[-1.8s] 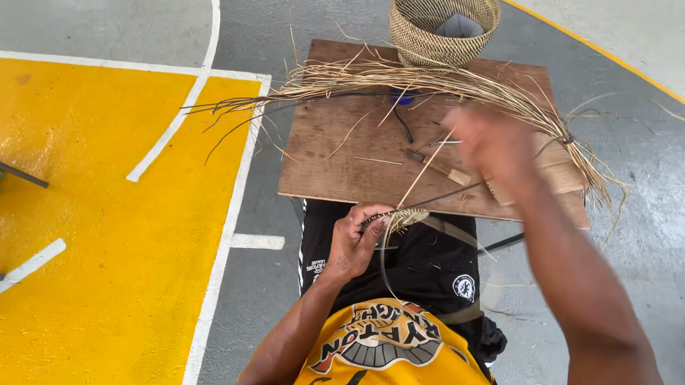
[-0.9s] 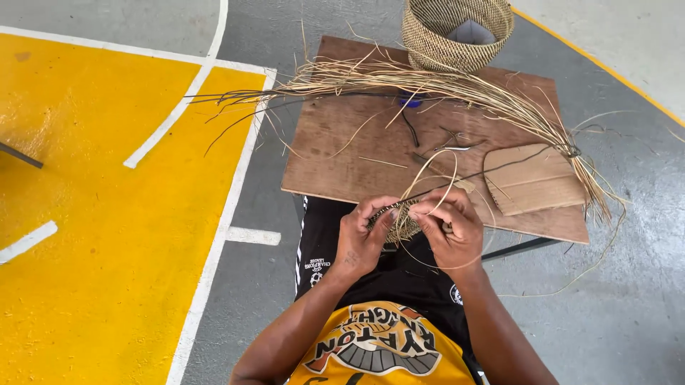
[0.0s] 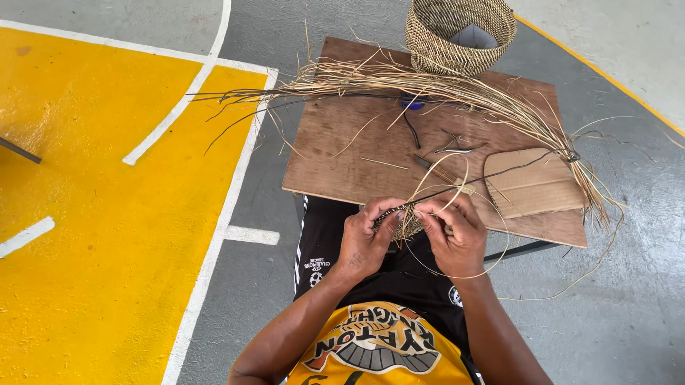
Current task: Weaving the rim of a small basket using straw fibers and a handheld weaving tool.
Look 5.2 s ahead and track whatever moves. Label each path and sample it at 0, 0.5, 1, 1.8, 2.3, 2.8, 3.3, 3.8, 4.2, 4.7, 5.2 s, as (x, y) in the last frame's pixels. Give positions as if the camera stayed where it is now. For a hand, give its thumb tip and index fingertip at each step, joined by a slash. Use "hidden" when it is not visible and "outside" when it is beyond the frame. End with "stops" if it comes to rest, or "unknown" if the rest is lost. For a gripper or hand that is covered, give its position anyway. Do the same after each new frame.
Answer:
blue-handled weaving tool: (448, 229) hidden hidden hidden hidden hidden hidden hidden (559, 135) (471, 210) (461, 225)
long pale straw strand: (447, 156) (440, 161) (433, 176) (429, 157) (437, 173) (370, 267) (392, 262) (380, 263) (483, 133) (425, 152) (436, 163)
left hand: (401, 217)/(403, 204) (399, 214)/(399, 201) (394, 217)/(397, 209) (390, 223)/(393, 212) (391, 230)/(394, 220) (383, 219)/(391, 206) (390, 227)/(400, 212) (392, 225)/(399, 211) (386, 222)/(392, 208) (388, 213)/(395, 203) (392, 216)/(397, 205)
right hand: (418, 213)/(422, 203) (413, 209)/(415, 203) (421, 196)/(423, 176) (465, 114)/(475, 125) (466, 114)/(487, 132) (436, 210)/(424, 186) (416, 214)/(415, 210) (412, 204)/(412, 199) (600, 68)/(594, 78) (482, 167)/(485, 156) (450, 170)/(446, 152)

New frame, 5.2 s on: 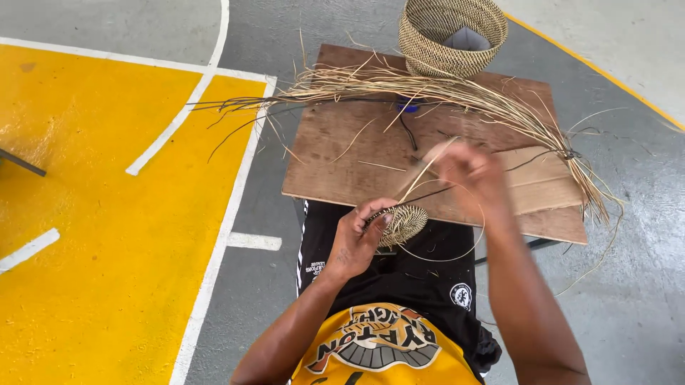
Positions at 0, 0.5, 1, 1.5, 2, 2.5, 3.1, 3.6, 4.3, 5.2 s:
small round woven basket piece: (398, 225) (402, 225) (401, 225) (403, 224) (404, 221) (405, 219) (416, 206) (458, 224) (457, 226) (418, 215)
blue-handled weaving tool: (458, 223) (450, 236) (474, 235) (452, 218) (451, 216) (449, 230) (447, 243) (485, 198) (485, 201) (454, 233)
long pale straw strand: (430, 163) (430, 160) (436, 156) (442, 155) (443, 153) (442, 155) (441, 138) (547, 203) (536, 219) (427, 172)
left hand: (390, 216)/(395, 205) (391, 211)/(396, 199) (388, 211)/(392, 198) (399, 212)/(404, 200) (399, 211)/(404, 197) (398, 207)/(403, 192) (385, 179)/(406, 176) (449, 259)/(448, 237) (461, 253)/(461, 243) (409, 212)/(409, 206)
right hand: (445, 169)/(440, 152) (438, 199)/(446, 177) (464, 199)/(466, 194) (420, 209)/(422, 201) (419, 203)/(424, 197) (412, 200)/(418, 193) (443, 205)/(439, 213) (476, 202)/(465, 204) (471, 212)/(464, 211) (443, 209)/(442, 203)

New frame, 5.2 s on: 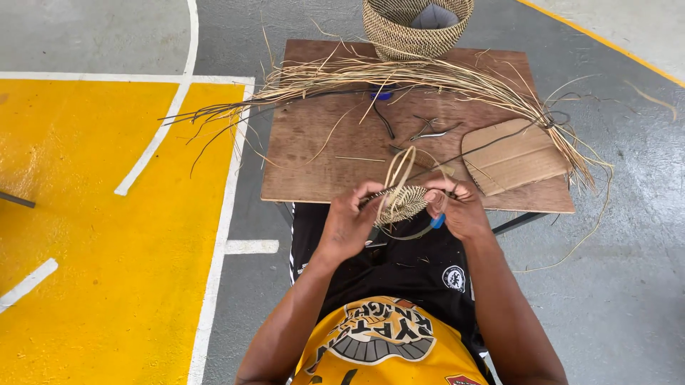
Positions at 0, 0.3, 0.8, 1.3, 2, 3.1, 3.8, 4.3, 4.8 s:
small round woven basket piece: (399, 203) (394, 205) (381, 193) (386, 193) (391, 194) (402, 201) (404, 209) (389, 204) (391, 199)
blue-handled weaving tool: (439, 217) (433, 223) (426, 229) hidden hidden hidden hidden hidden hidden
long pale straw strand: (405, 158) (399, 151) (347, 126) (391, 141) (390, 166) (391, 176) (414, 156) (366, 189) (375, 245)
left hand: (388, 201)/(387, 195) (383, 197)/(384, 191) (355, 178)/(356, 170) (373, 189)/(375, 181) (379, 195)/(383, 186) (386, 205)/(387, 197) (389, 210)/(388, 203) (377, 205)/(381, 192) (382, 202)/(383, 191)
right hand: (426, 194)/(424, 188) (425, 194)/(421, 191) (411, 198)/(408, 201) (406, 170)/(403, 156) (392, 173)/(389, 168) (400, 155)/(413, 159) (432, 99)/(460, 121) (388, 189)/(407, 191) (397, 177)/(398, 174)

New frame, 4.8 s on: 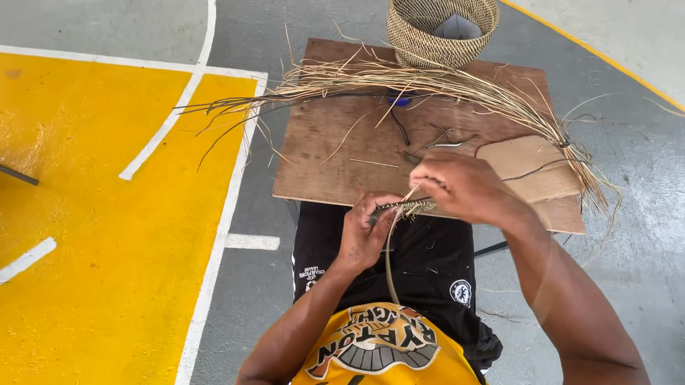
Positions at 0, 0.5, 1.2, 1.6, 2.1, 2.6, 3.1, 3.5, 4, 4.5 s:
small round woven basket piece: (408, 206) (408, 205) (407, 219) (407, 220) (406, 221) (405, 221) (403, 220) (409, 209) (409, 212) (413, 216)
blue-handled weaving tool: hidden hidden (451, 215) (451, 198) (448, 200) (447, 204) hidden hidden hidden hidden
long pale straw strand: (389, 251) (420, 177) (432, 140) (436, 133) (437, 133) (439, 133) (434, 144) (423, 169) (425, 148) (436, 161)
right hand: (416, 185)/(416, 182) (427, 167)/(423, 158) (423, 192)/(426, 176) (417, 189)/(418, 180) (414, 190)/(414, 182) (417, 191)/(417, 182) (410, 203)/(409, 190) (419, 186)/(420, 170) (459, 149)/(450, 135) (431, 162)/(433, 151)

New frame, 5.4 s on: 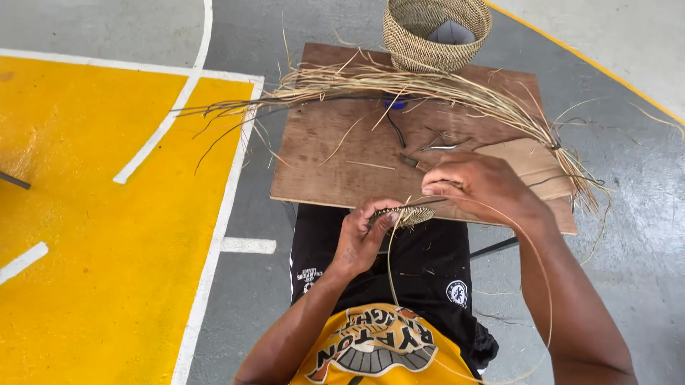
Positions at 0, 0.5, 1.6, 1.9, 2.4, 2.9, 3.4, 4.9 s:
blue-handled weaving tool: hidden hidden (562, 141) (455, 219) (449, 197) hidden hidden hidden
long pale straw strand: (391, 273) (375, 274) (481, 115) (435, 137) (434, 139) (429, 154) (428, 164) (416, 177)
left hand: (395, 217)/(398, 206) (393, 218)/(395, 208) (392, 202)/(397, 192) (395, 204)/(399, 194) (399, 205)/(402, 195) (395, 205)/(398, 197) (393, 207)/(397, 198) (391, 223)/(393, 211)
right hand: (427, 192)/(427, 186) (432, 181)/(427, 179) (641, 97)/(613, 85) (430, 186)/(430, 176) (417, 184)/(416, 174) (404, 203)/(409, 195) (404, 207)/(411, 201) (414, 187)/(418, 179)

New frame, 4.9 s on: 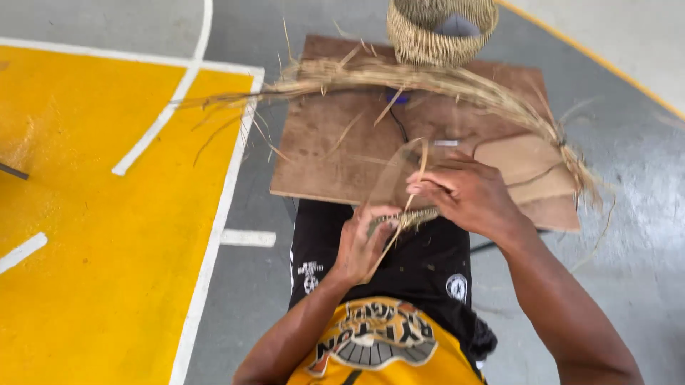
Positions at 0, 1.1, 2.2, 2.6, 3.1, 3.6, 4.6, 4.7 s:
small round woven basket piece: (407, 217) (398, 223) (400, 232) (407, 228) (403, 233) (401, 229) (402, 216) (401, 220)
blue-handled weaving tool: hidden hidden (428, 212) (448, 183) (430, 214) (465, 202) (568, 166) (490, 212)
long pale straw strand: (417, 176) (371, 270) (373, 277) (378, 269) (378, 275) (386, 276) (493, 115) (436, 128)
left hand: (391, 222)/(394, 211) (391, 230)/(400, 219) (398, 235)/(403, 224) (397, 233)/(405, 224) (400, 236)/(405, 224) (396, 232)/(402, 221) (385, 213)/(387, 201) (390, 211)/(392, 200)
right hand: (415, 186)/(419, 178) (422, 215)/(414, 209) (421, 229)/(418, 225) (435, 203)/(435, 198) (428, 230)/(427, 229) (427, 222)/(425, 215) (668, 114)/(640, 114) (506, 171)/(513, 168)

